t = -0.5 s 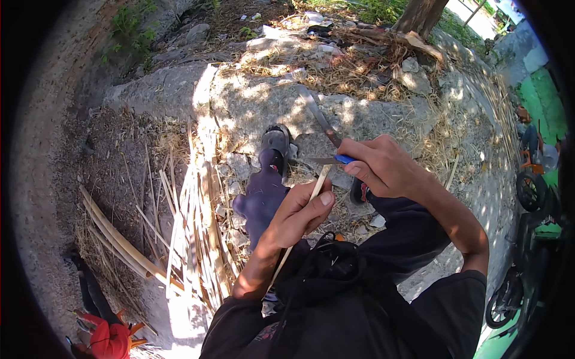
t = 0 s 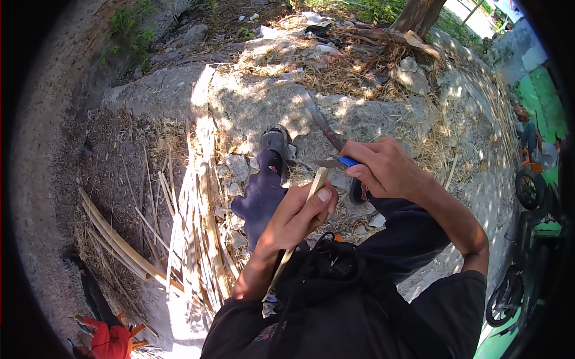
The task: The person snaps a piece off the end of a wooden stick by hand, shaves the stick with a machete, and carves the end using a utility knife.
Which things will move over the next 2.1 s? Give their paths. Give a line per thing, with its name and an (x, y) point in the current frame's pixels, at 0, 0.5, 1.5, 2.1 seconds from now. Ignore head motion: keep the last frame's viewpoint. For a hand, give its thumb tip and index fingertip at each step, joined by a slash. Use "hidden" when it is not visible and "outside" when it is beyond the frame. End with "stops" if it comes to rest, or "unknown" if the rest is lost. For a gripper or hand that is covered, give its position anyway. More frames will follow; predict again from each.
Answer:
blue utility knife: (347, 162) (347, 164) (351, 165) (351, 132)
left hand: (326, 187)/(327, 211) (326, 191)/(325, 211) (318, 183)/(325, 210) (324, 189)/(316, 220)
right hand: (344, 172)/(350, 159) (343, 171)/(351, 160) (349, 173)/(352, 161) (356, 139)/(370, 130)

